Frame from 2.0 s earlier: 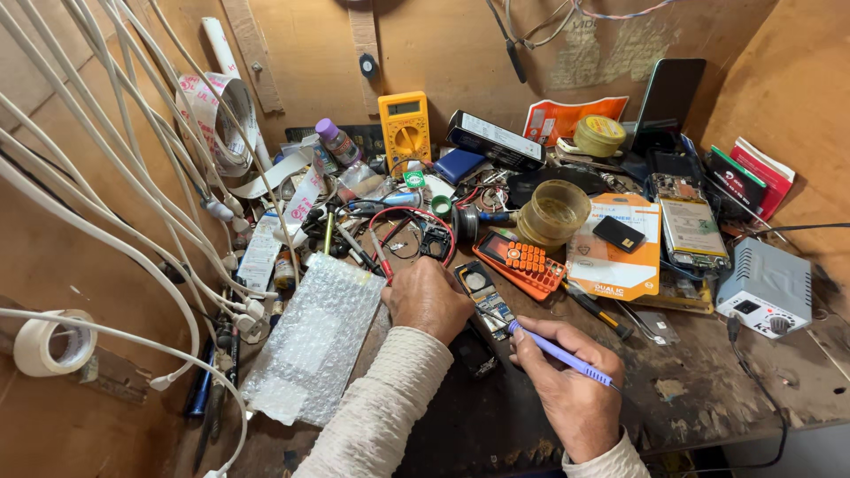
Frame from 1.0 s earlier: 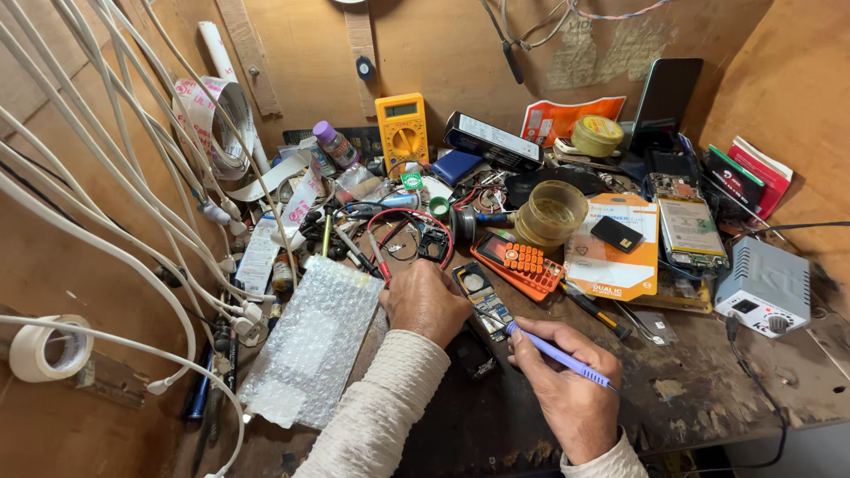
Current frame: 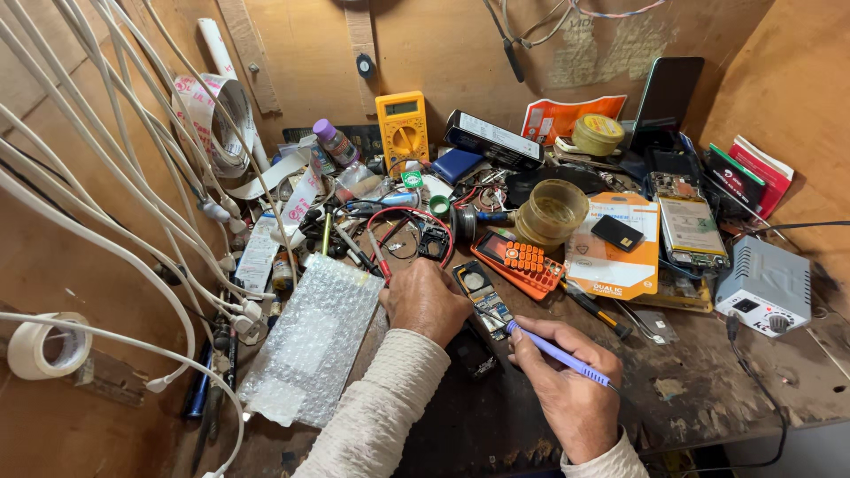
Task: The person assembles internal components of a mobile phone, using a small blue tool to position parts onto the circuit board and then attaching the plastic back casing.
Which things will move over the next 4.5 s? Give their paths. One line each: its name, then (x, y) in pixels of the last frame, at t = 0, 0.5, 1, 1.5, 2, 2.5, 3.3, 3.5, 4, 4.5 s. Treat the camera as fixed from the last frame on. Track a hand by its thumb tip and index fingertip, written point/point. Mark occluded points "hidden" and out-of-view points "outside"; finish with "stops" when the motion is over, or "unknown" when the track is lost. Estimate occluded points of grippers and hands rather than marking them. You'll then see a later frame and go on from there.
blue-purple soldering iron: (555, 352) (564, 348) (567, 346) (664, 362) (658, 373) (660, 373) (564, 331) (565, 337) (558, 340) (557, 340)
right hand: (516, 337)/(516, 318) (528, 332)/(527, 315) (535, 328)/(533, 313) (631, 342)/(625, 326) (616, 347)/(620, 332) (619, 344)/(621, 331) (529, 315)/(523, 310) (529, 321)/(524, 313) (522, 324)/(519, 315) (519, 325)/(517, 314)

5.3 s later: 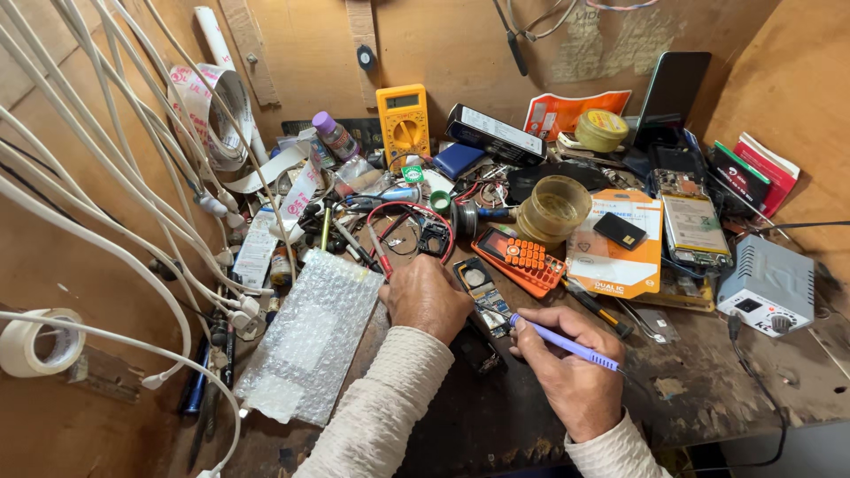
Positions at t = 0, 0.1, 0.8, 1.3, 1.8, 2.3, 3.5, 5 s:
right hand: (520, 326)/(519, 313) (520, 326)/(518, 313) (520, 327)/(519, 314) (519, 326)/(520, 314) (519, 329)/(520, 314) (520, 329)/(520, 314) (519, 328)/(520, 315) (539, 321)/(534, 309)

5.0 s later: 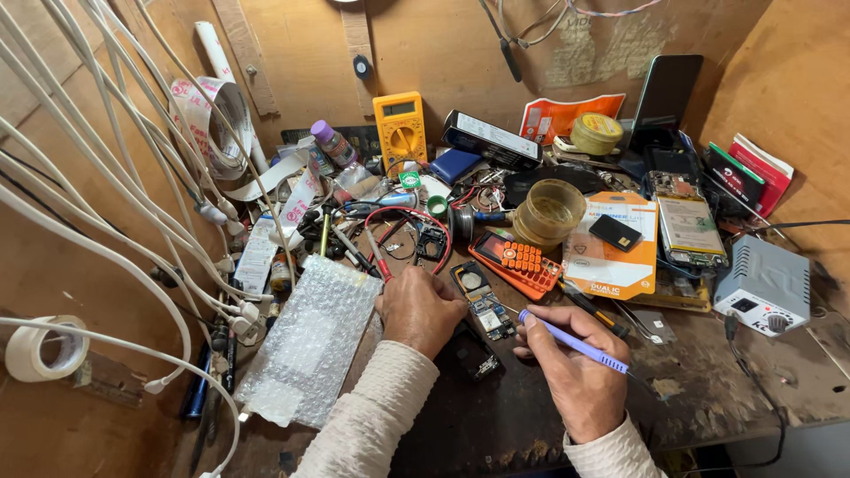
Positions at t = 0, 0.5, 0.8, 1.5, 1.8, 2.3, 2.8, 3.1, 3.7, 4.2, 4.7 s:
blue-purple soldering iron: (566, 339) (567, 339) (565, 338) (567, 338) (568, 337) (569, 337) (569, 336) (564, 333) (539, 345) stops
right hand: (533, 322)/(528, 311) (530, 321)/(527, 312) (531, 321)/(527, 312) (532, 321)/(528, 311) (533, 319)/(528, 310) (533, 319)/(529, 310) (535, 318)/(530, 309) (532, 313)/(527, 296) (504, 317)/(497, 296) stops

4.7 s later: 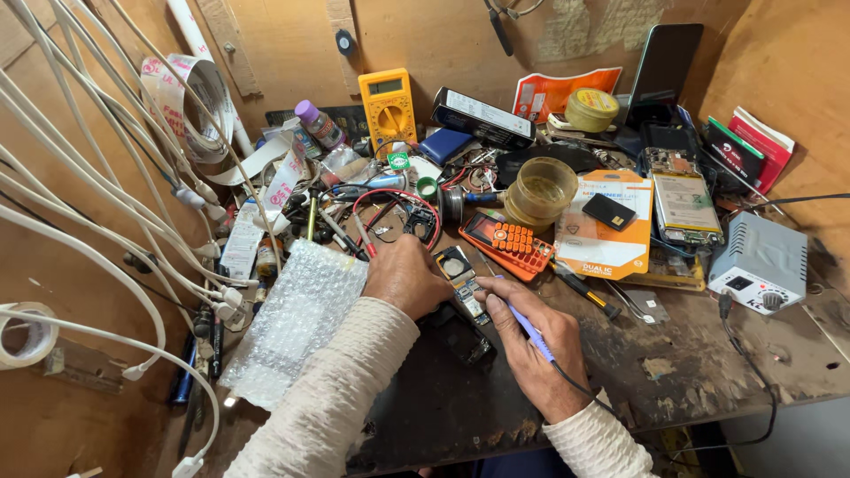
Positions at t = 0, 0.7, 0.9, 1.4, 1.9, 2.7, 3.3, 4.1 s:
right hand: (488, 300)/(483, 279) (488, 300)/(482, 279) (496, 299)/(489, 277) (496, 313)/(497, 295) (495, 320)/(496, 310) stops

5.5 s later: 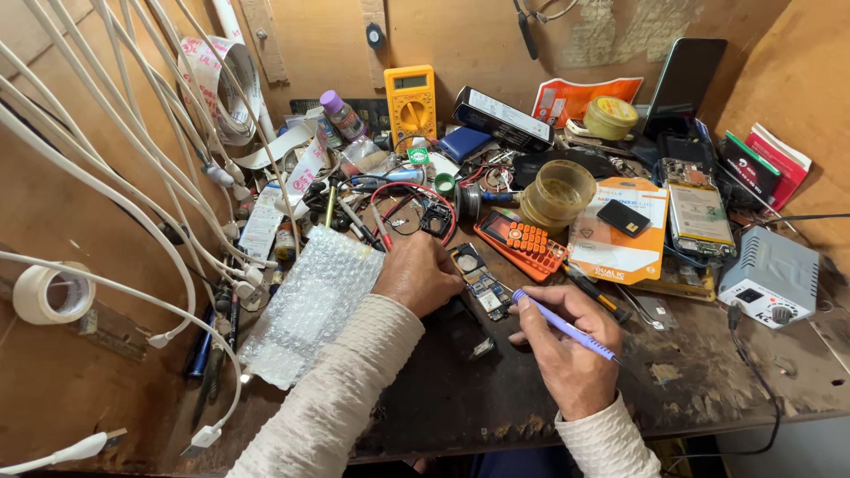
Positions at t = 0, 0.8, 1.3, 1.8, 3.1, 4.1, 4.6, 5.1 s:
blue-purple soldering iron: (559, 323) (562, 316) (557, 311) (629, 261) outside (846, 341) stops
left hand: (456, 284)/(448, 277) (439, 313)/(423, 287) (458, 297)/(428, 256) (556, 234)/(537, 166) (784, 305)/(797, 262) (613, 258)/(603, 237) (416, 262)/(405, 237) (409, 298)/(403, 273)
right hand: (524, 304)/(522, 294) (527, 298)/(533, 282) (524, 296)/(530, 280) (588, 243)/(596, 232) outside (596, 278)/(581, 267) (510, 281)/(518, 277) (490, 285)/(501, 278)

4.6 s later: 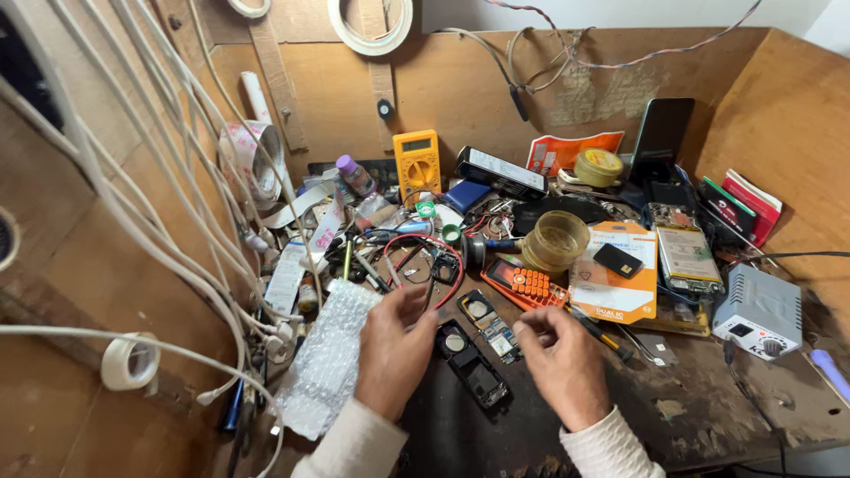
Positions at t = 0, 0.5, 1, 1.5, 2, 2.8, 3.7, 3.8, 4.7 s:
black plastic phone back casing: (471, 366) (471, 366) (475, 357) (492, 342) (497, 335) (488, 333) (479, 334) stops
phone circuit board: (490, 327) (490, 327) (490, 327) (490, 327) (490, 327) (514, 339) (491, 330) (490, 329) (489, 339)
left hand: (431, 313)/(419, 289) (425, 348)/(418, 322) (433, 337)/(426, 316) (453, 321)/(445, 301) (471, 316)/(448, 299) (474, 326)/(448, 297) (462, 322)/(447, 302) stops
right hand: (521, 327)/(528, 323) (502, 333)/(512, 325) (478, 382)/(492, 360) (510, 347)/(514, 348) (518, 340)/(509, 348) (535, 336)/(531, 337) (521, 339)/(517, 341) (521, 332)/(518, 334) (501, 298)/(502, 302)

